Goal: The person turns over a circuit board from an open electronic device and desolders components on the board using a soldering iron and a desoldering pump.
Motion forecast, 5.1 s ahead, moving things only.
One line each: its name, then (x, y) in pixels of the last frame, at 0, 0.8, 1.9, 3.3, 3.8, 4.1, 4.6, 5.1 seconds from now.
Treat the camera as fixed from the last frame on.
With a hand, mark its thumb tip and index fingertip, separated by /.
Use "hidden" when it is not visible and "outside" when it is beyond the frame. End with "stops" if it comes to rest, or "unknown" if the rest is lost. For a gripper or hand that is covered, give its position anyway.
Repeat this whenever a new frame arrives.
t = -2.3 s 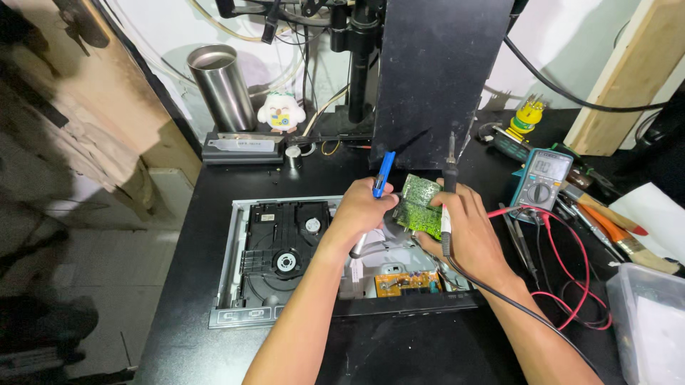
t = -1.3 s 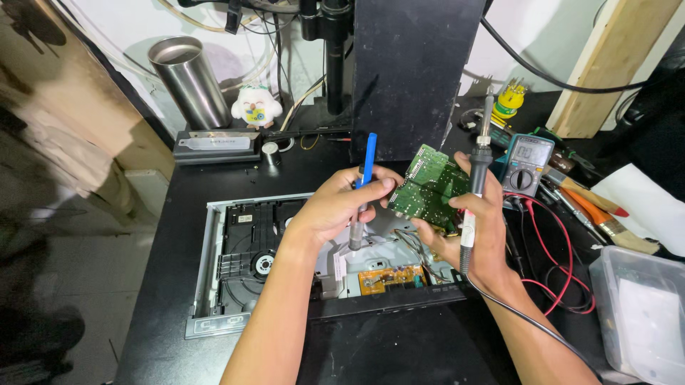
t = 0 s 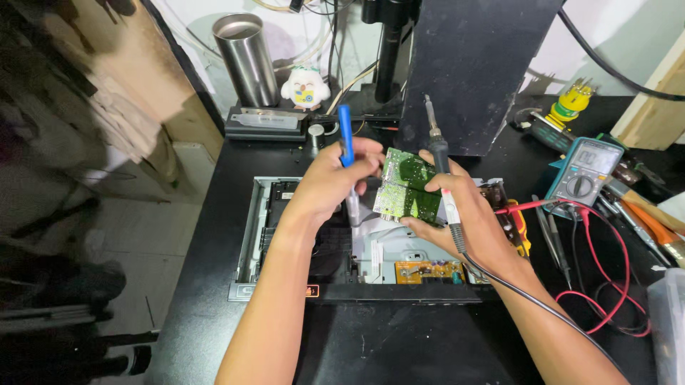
green circuit board: (410, 187) (401, 199) (402, 199) (402, 199) (402, 199) (402, 199) (402, 199) (410, 196)
soldering iron with white handle: (443, 173) (422, 184) (463, 162) (457, 190) (456, 193) (454, 193) (450, 186) (445, 177)
blue and silver desoldering pump: (350, 166) (308, 167) (318, 176) (323, 168) (324, 169) (323, 169) (312, 184) (342, 208)
left hand: (375, 160)/(379, 150) (292, 147)/(301, 135) (297, 153)/(307, 135) (314, 162)/(314, 145) (313, 163)/(316, 148) (314, 163)/(317, 148) (296, 160)/(311, 157) (367, 201)/(354, 192)
right hand: (405, 224)/(431, 184) (396, 232)/(410, 191) (463, 161)/(463, 148) (457, 186)/(476, 180) (455, 187)/(474, 181) (453, 187)/(474, 181) (434, 194)/(439, 181) (408, 233)/(427, 194)

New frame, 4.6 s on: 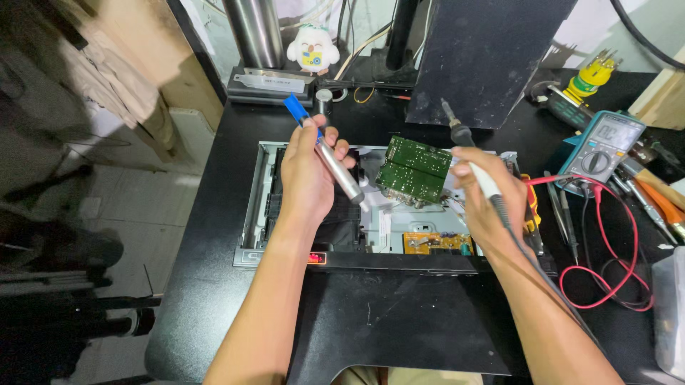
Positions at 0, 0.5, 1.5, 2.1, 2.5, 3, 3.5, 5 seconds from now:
green circuit board: (414, 170) (425, 167) (434, 156) (411, 172) stops
soldering iron with white handle: (471, 156) (465, 147) (488, 136) (465, 140) (470, 150) (481, 168) (471, 170) (466, 172)
blue and silver desoldering pump: (324, 150) (353, 177) (319, 149) (308, 168) (311, 170) stops
red solder wire spool: hidden hidden (350, 143) (343, 155) (350, 163) (353, 166) stops
left hand: (308, 122)/(324, 120) (380, 170)/(366, 161) (344, 134)/(325, 129) (340, 151)/(319, 149) (346, 159)/(323, 151) (348, 162)/(326, 154) stops
right hand: (454, 165)/(459, 151) (421, 205)/(446, 165) (429, 193)/(469, 155) (443, 175)/(449, 146) (471, 161)/(475, 142) (492, 157)/(488, 158) (475, 160)/(475, 162) (468, 163)/(469, 166)

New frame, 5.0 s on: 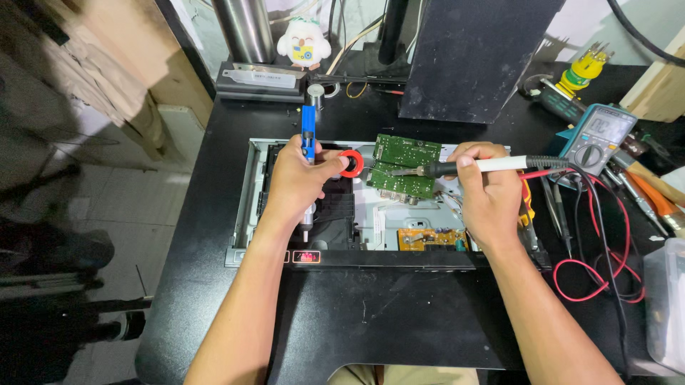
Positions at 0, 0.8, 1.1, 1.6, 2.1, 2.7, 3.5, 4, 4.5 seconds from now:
blue and silver desoldering pump: (307, 171) (310, 171) (310, 170) (274, 160) (261, 126) (313, 129) (317, 135) (314, 139) (323, 142)
red solder wire spool: (350, 164) (353, 164) (353, 164) (311, 156) (303, 163) stops
left hand: (345, 160)/(320, 151) (349, 160)/(324, 151) (348, 160)/(324, 152) (303, 146)/(278, 143) (265, 104)/(278, 122) (298, 108)/(308, 98) (321, 131)/(317, 117) (316, 135)/(312, 124) (326, 140)/(323, 128)

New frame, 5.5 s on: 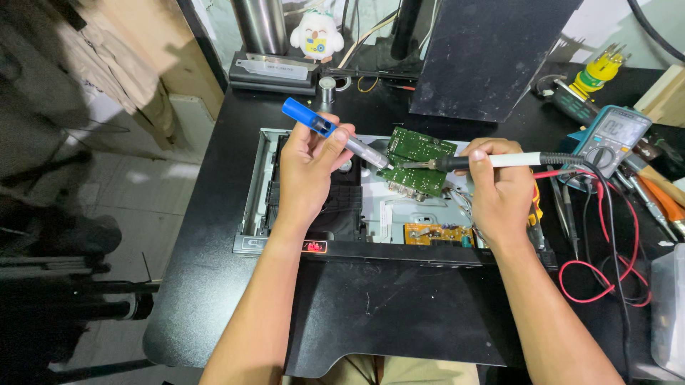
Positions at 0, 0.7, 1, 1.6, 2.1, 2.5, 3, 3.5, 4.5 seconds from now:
soldering iron with white handle: (470, 161) (470, 162) (470, 163) (470, 163) (471, 163) (484, 160) (476, 163) stops
blue and silver desoldering pump: (337, 134) (338, 135) (339, 136) (340, 137) (344, 139) (311, 129) (267, 137) (267, 134) (309, 123)
left hand: (341, 132)/(338, 121) (344, 132)/(340, 122) (344, 133)/(341, 123) (348, 134)/(343, 124) (351, 136)/(346, 127) (303, 115)/(305, 104) (174, 119)/(251, 139) (231, 120)/(253, 134) (309, 115)/(304, 90)
right hand: (476, 153)/(479, 154) (476, 153)/(479, 152) (477, 154)/(478, 154) (477, 155)/(479, 155) (479, 154)/(479, 155) (494, 152)/(494, 152) (483, 153)/(484, 157) stops

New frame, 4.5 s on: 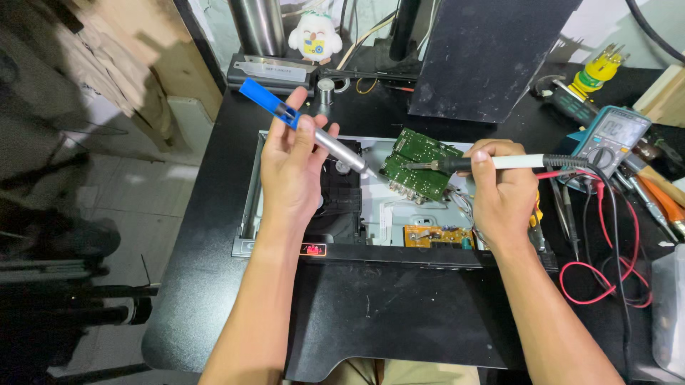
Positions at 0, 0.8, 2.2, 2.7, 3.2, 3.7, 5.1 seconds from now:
soldering iron with white handle: (473, 164) (472, 164) (503, 147) (508, 149) (506, 152) (502, 149) (475, 161)
blue and silver desoldering pump: (307, 126) (335, 133) (311, 120) (304, 56) (319, 67) (329, 81) (325, 120)
left hand: (307, 119)/(302, 93) (339, 137)/(324, 110) (276, 119)/(277, 105) (268, 34)/(297, 39) (296, 43)/(306, 54) (289, 62)/(307, 70) (325, 120)/(324, 100)
right hand: (479, 154)/(480, 158) (479, 154)/(480, 157) (486, 156)/(488, 142) (492, 160)/(491, 145) (488, 159)/(487, 150) (477, 158)/(482, 150) (477, 160)/(503, 151)

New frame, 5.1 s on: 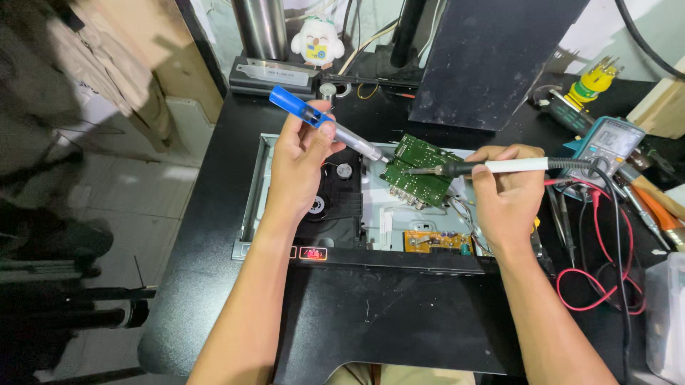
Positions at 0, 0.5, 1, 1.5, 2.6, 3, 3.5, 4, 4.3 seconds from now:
soldering iron with white handle: (476, 168) (476, 169) (475, 169) (475, 169) (475, 169) (474, 169) (477, 168) (510, 148) (464, 157)
blue and silver desoldering pump: (329, 125) (340, 133) (348, 137) (349, 138) (351, 141) (351, 143) (354, 144) (308, 132) (324, 155)
left hand: (330, 125)/(328, 105) (344, 133)/(343, 116) (354, 139)/(352, 122) (357, 141)/(354, 125) (359, 144)/(355, 130) (360, 145)/(354, 133) (361, 147)/(357, 134) (287, 118)/(304, 108) (288, 114)/(318, 130)
right hand: (479, 167)/(504, 158) (477, 168)/(504, 158) (477, 169)/(502, 160) (477, 169)/(504, 159) (478, 169)/(504, 161) (478, 169)/(503, 159) (480, 167)/(504, 162) (502, 154)/(508, 144) (418, 201)/(452, 164)

